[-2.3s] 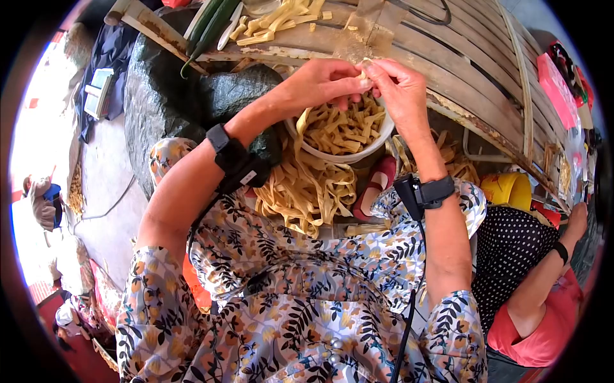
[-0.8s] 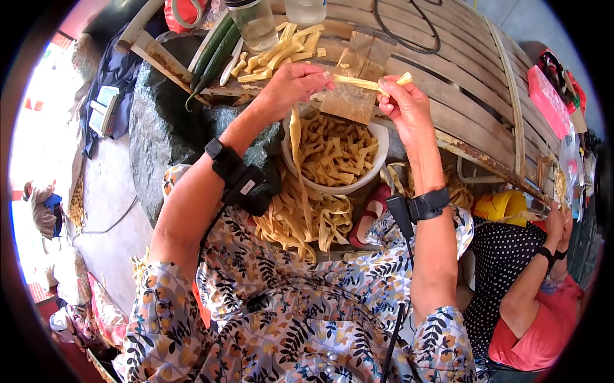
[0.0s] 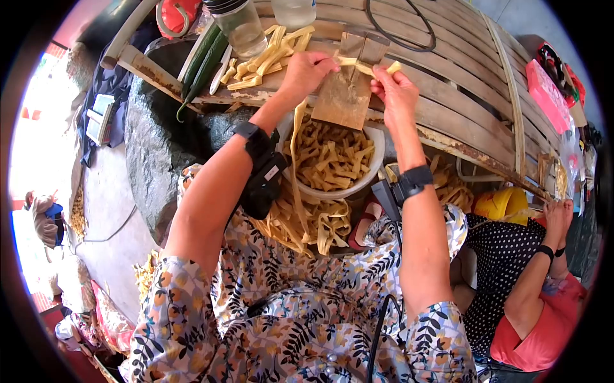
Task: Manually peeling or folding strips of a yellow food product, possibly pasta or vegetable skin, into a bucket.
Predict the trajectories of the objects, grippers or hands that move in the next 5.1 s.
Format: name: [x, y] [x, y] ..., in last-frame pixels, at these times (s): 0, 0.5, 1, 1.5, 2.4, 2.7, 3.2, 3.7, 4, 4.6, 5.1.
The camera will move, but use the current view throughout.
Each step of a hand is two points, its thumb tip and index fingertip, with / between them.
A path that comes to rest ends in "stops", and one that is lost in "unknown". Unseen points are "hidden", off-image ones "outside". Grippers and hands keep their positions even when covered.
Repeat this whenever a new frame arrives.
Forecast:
yellow tofu skin strip: [343, 61] [297, 125] [345, 129] [325, 128] [341, 140] [344, 126] [350, 129] [342, 130] [336, 106] [342, 82] [348, 56]
left hand: [333, 62]/[336, 68] [322, 99]/[335, 104] [328, 131]/[330, 127] [322, 121]/[325, 137] [342, 132]/[337, 134] [337, 115]/[343, 124] [333, 134]/[334, 151] [328, 133]/[329, 149] [323, 108]/[322, 124] [331, 86]/[331, 94] [337, 58]/[335, 62]
right hand: [378, 68]/[379, 69] [358, 128]/[361, 111] [366, 111]/[362, 111] [351, 145]/[321, 140] [339, 138]/[343, 139] [366, 112]/[363, 109] [340, 133]/[337, 126] [364, 112]/[355, 122] [371, 98]/[361, 112] [381, 79]/[377, 84] [385, 59]/[382, 64]

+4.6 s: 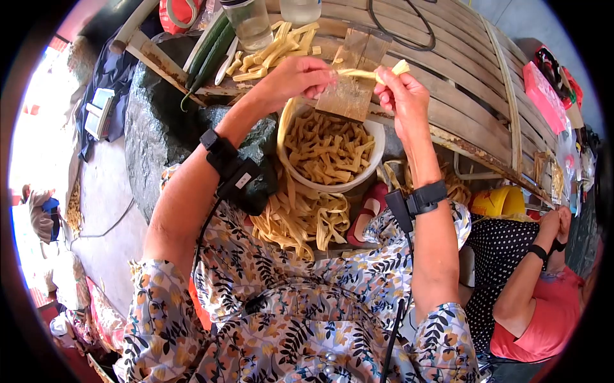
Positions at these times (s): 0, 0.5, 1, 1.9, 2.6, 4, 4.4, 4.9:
yellow tofu skin strip: [345, 73] [350, 49] [290, 104] [337, 142] [347, 140] [357, 117] [347, 118] [349, 49]
left hand: [335, 76]/[334, 84] [340, 51]/[338, 56] [323, 62]/[331, 67] [322, 139]/[326, 136] [344, 138]/[362, 148] [343, 120]/[344, 137] [335, 117]/[336, 132] [329, 50]/[329, 60]
right hand: [383, 70]/[379, 76] [387, 53]/[383, 58] [373, 75]/[368, 83] [353, 148]/[351, 153] [339, 144]/[335, 127] [368, 103]/[363, 102] [361, 109]/[359, 107] [390, 52]/[386, 54]

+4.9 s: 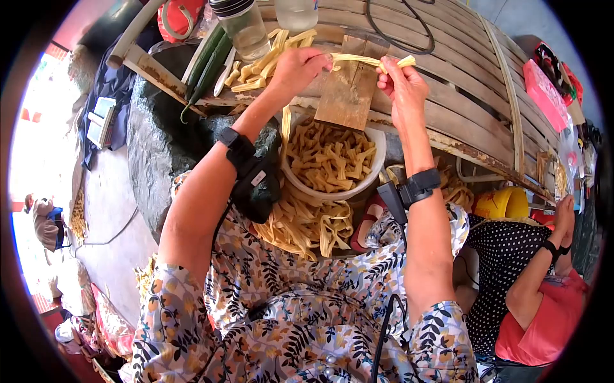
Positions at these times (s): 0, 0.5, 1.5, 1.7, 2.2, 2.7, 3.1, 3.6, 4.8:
yellow tofu skin strip: [345, 57] [346, 55] [357, 143] [344, 141] [342, 141] [345, 131] [350, 122] [346, 125] [333, 101]
left hand: [326, 59]/[327, 69] [330, 56]/[332, 65] [345, 145]/[351, 135] [328, 130]/[325, 128] [350, 145]/[358, 154] [342, 123]/[340, 121] [345, 112]/[349, 117] [343, 126]/[346, 144] [342, 128]/[344, 123]
right hand: [387, 59]/[384, 61] [388, 59]/[385, 61] [354, 125]/[352, 133] [348, 140]/[347, 144] [332, 143]/[328, 124] [338, 130]/[339, 132] [365, 110]/[364, 105] [355, 120]/[352, 116] [331, 105]/[330, 107]

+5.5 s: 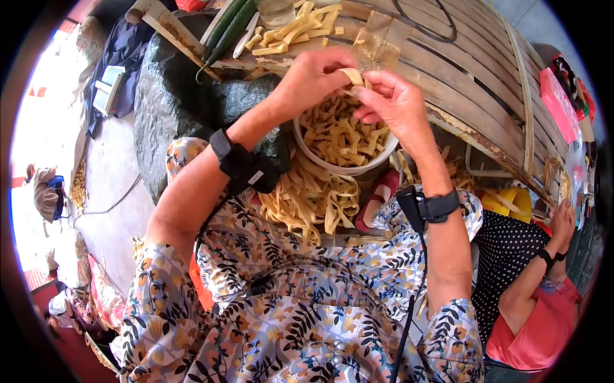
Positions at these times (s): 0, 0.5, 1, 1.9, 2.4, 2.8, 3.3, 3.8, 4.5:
yellow tofu skin strip: [353, 78] [364, 97] [358, 91] [350, 88] [347, 94] [349, 93] [366, 131] [358, 103] [360, 77]
left hand: [350, 79]/[354, 72] [352, 92]/[357, 77] [339, 64]/[314, 84] [342, 66]/[354, 82] [344, 75]/[352, 88] [338, 71]/[343, 83] [363, 94]/[367, 118] [348, 77]/[356, 93] [343, 56]/[350, 67]
right hand: [362, 88]/[361, 81] [375, 81]/[359, 81] [370, 99]/[366, 101] [365, 100]/[357, 104] [363, 104]/[353, 110] [368, 105]/[360, 110] [369, 83]/[364, 90] [366, 86]/[361, 88] [381, 82]/[370, 80]

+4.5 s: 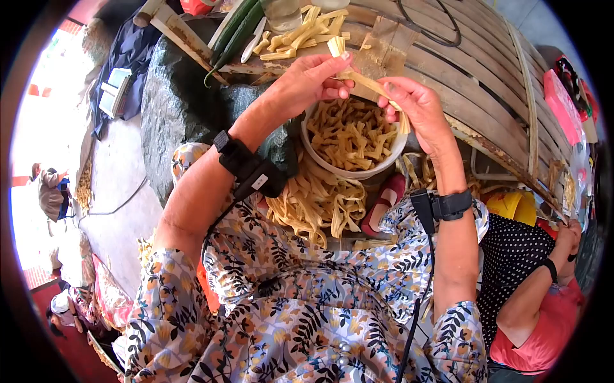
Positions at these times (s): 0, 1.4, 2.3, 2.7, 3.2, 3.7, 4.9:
yellow tofu skin strip: [367, 83] [362, 30] [394, 52] [401, 50] [403, 50] [406, 50] hidden
yellow tofu skin knot: hidden [418, 62] [415, 101] [409, 91] [406, 86] [398, 86] hidden
left hand: [350, 63]/[358, 74] [357, 20]/[364, 30] [366, 36]/[369, 37] [379, 44]/[379, 42] [379, 43]/[380, 39] [381, 43]/[381, 41] [316, 72]/[318, 71]
right hand: [388, 88]/[377, 86] [423, 51]/[416, 53] [407, 55]/[404, 54] [410, 52]/[410, 49] [408, 51]/[409, 49] [395, 51]/[400, 49] [314, 198]/[326, 194]

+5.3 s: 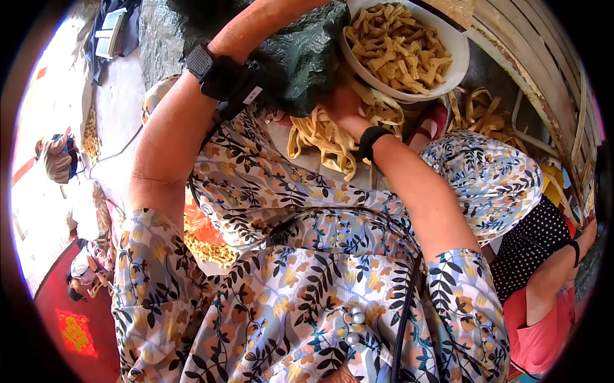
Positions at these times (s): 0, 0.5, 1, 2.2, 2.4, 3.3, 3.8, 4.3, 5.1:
yellow tofu skin strip: hidden [467, 68] [578, 118] [400, 54] [416, 41] [426, 44] [436, 35] [441, 19] [451, 20]
left hand: outside [438, 35]/[438, 40] [480, 71]/[479, 78] [412, 63]/[421, 36] [388, 32]/[388, 28] [410, 30]/[406, 23] [435, 26]/[436, 46] outside/[430, 12] [439, 12]/[439, 30]
right hand: [315, 100]/[325, 88] [521, 54]/[503, 70] unknown

